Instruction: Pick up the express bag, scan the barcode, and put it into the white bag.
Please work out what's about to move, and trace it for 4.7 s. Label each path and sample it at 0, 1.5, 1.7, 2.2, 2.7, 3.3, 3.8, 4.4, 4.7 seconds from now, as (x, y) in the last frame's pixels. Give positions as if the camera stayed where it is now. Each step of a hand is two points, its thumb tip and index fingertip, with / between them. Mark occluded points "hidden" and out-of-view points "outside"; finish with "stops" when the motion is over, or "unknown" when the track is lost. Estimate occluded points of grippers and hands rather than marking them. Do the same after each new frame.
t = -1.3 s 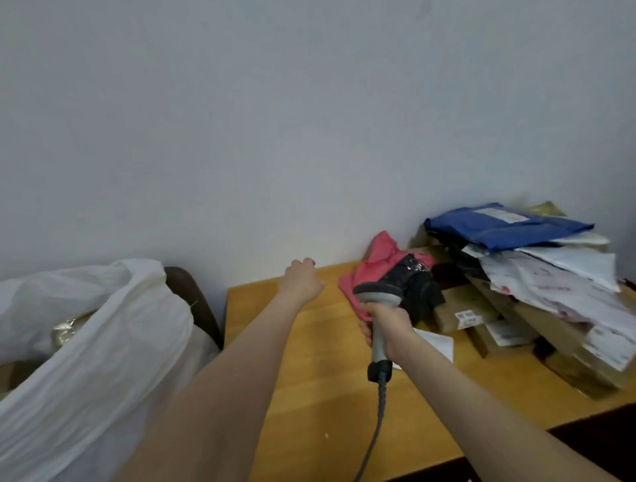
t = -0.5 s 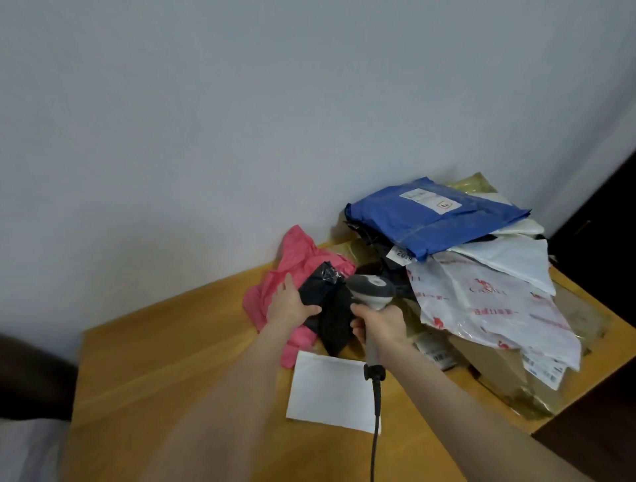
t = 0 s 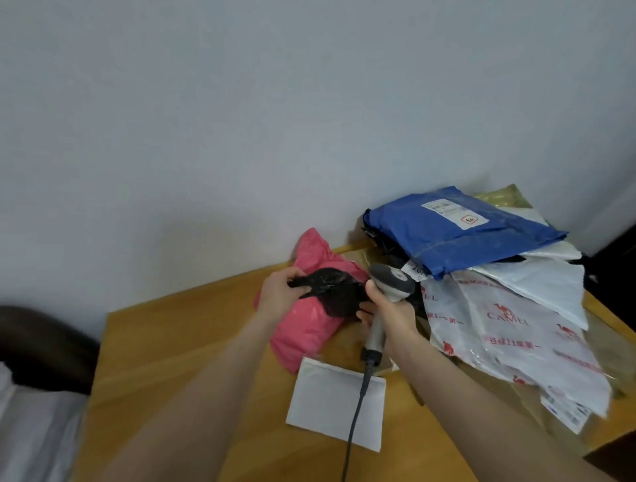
gray barcode scanner: (385, 300) (338, 412) (326, 423) (325, 432) (314, 441) outside outside outside (187, 398)
small black express bag: (333, 289) (261, 347) (259, 349) (251, 350) (234, 366) outside outside outside outside
left hand: (307, 293)/(309, 284) (232, 348)/(232, 344) (233, 351)/(234, 344) (224, 356)/(223, 344) (202, 374)/(201, 370) outside outside outside (108, 337)/(103, 299)
right hand: (364, 284)/(368, 295) (309, 427)/(311, 439) (298, 447)/(298, 460) (296, 453)/(298, 464) (285, 470)/(287, 480) outside outside outside (164, 402)/(159, 408)

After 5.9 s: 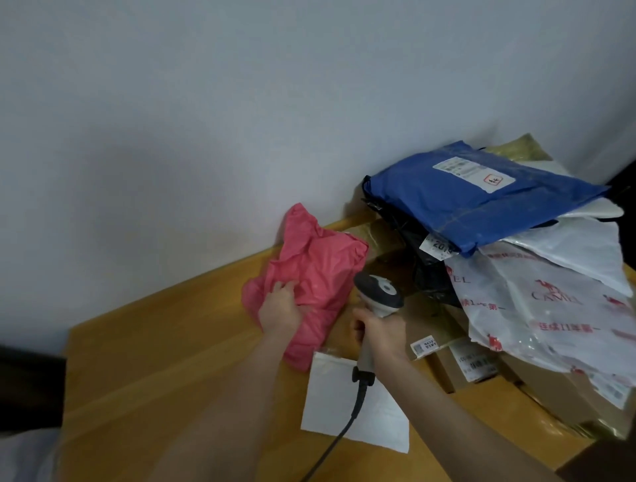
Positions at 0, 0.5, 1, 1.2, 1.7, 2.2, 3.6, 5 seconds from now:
gray barcode scanner: (375, 311) (366, 327) (375, 319) (370, 327) (400, 402) outside outside outside
pink express bag: (310, 278) (302, 292) (281, 272) (280, 290) (276, 362) outside (222, 464) outside
left hand: (305, 302)/(296, 282) (313, 327)/(290, 307) (253, 291)/(259, 296) unknown
right hand: (353, 315)/(355, 322) (343, 331)/(348, 337) (348, 318)/(359, 316) (333, 326)/(338, 324) (357, 418)/(376, 404) outside outside outside

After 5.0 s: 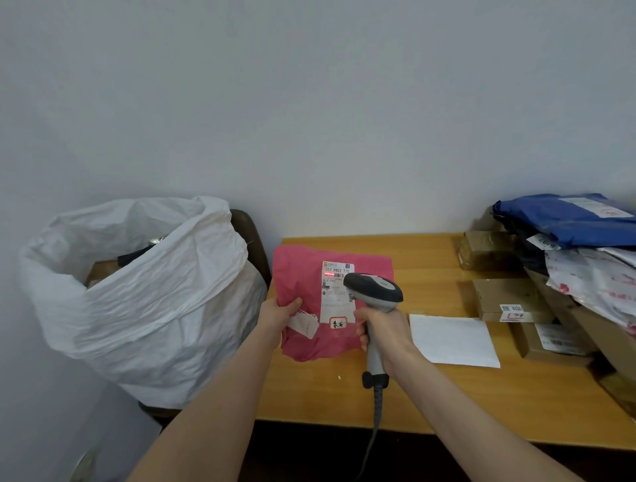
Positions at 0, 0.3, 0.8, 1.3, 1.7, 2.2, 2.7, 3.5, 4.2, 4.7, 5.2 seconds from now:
gray barcode scanner: (375, 310) (379, 310) (389, 306) (394, 312) (357, 285) (194, 202) (169, 216) (328, 279) outside outside outside
pink express bag: (328, 301) (327, 297) (329, 296) (333, 295) (311, 275) (134, 177) (142, 254) (130, 250) stops
blue express bag: (574, 219) (574, 219) (574, 219) (574, 219) (574, 219) (574, 219) (574, 219) (574, 219) (574, 219) (600, 214) (555, 175)
left hand: (302, 302)/(296, 302) (300, 299)/(295, 298) (304, 298)/(297, 297) (307, 300)/(301, 297) (277, 282)/(275, 279) (47, 185)/(51, 186) (107, 268)/(124, 253) (288, 222)/(291, 210) (596, 286)/(581, 256) (587, 247)/(585, 219) (516, 149)/(516, 151)
right hand: (354, 320)/(355, 324) (357, 320)/(358, 324) (366, 318)/(368, 324) (371, 327)/(375, 334) (333, 295)/(335, 296) (177, 208)/(178, 211) (158, 223)/(156, 225) (313, 274)/(312, 279) outside outside outside

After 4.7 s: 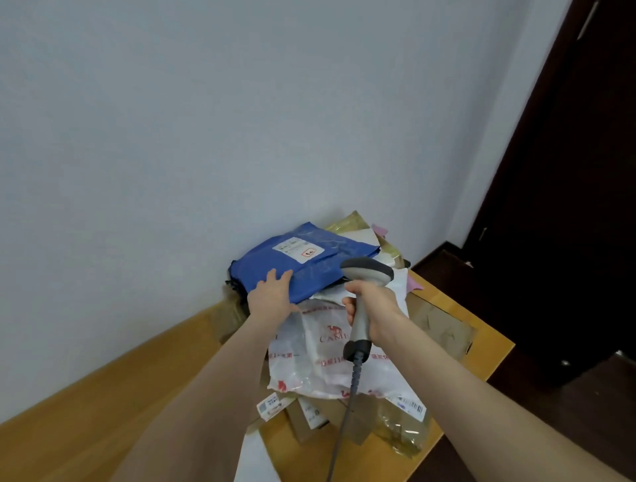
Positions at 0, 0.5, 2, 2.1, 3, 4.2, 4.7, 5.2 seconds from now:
gray barcode scanner: (365, 290) (319, 281) (106, 480) outside outside outside outside outside
blue express bag: (298, 260) (231, 251) outside outside outside hidden outside outside
left hand: (298, 304)/(288, 273) (153, 253)/(164, 248) outside outside outside unknown
right hand: (344, 290)/(347, 290) (295, 285)/(297, 288) outside outside outside unknown

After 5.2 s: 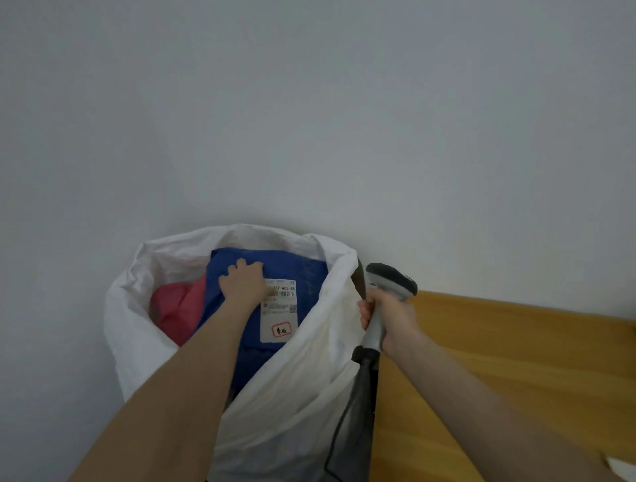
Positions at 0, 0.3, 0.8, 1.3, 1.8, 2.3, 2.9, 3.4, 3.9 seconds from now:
gray barcode scanner: (385, 299) (448, 345) outside outside outside outside outside outside outside
blue express bag: (264, 303) (312, 272) stops
white express bag with red print: outside outside outside outside outside outside (597, 357) (495, 405) (479, 407)
left hand: (273, 288)/(258, 266) (360, 247)/(352, 227) outside outside outside outside outside (517, 392)/(494, 386) (476, 342)/(464, 332)
right hand: (363, 295)/(362, 298) (427, 323)/(429, 340) outside outside outside outside outside outside (610, 409)/(606, 413)

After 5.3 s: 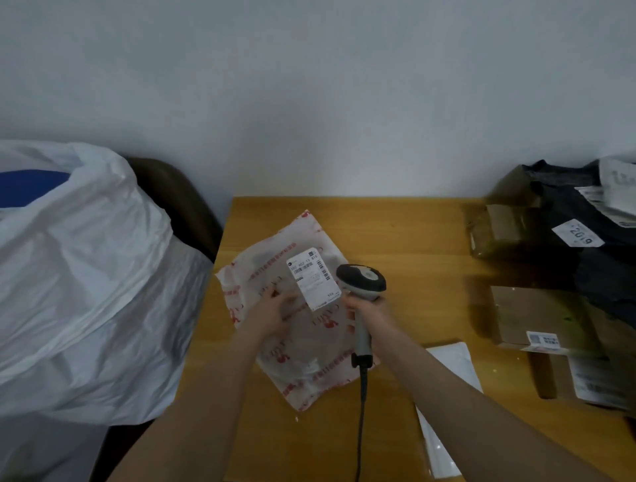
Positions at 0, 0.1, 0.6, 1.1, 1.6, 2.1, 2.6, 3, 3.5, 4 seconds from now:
gray barcode scanner: (362, 299) (348, 295) (332, 298) (379, 309) (387, 329) (395, 337) (393, 338) (335, 268) outside (33, 206)
white express bag with red print: (296, 310) (297, 311) (309, 311) (309, 291) (305, 297) (303, 296) (298, 296) (245, 252) outside outside
left hand: (288, 319)/(293, 291) (275, 302)/(272, 281) (287, 290)/(281, 290) (282, 257)/(278, 257) (272, 255)/(268, 257) (268, 255)/(263, 253) (263, 254)/(257, 253) (188, 204)/(192, 223) outside outside
right hand: (340, 299)/(344, 299) (329, 293)/(335, 289) (311, 297)/(322, 294) (350, 312)/(353, 320) (353, 341)/(355, 353) (357, 346)/(358, 361) (356, 350)/(359, 361) (290, 279)/(297, 279) outside (11, 212)/(9, 222)

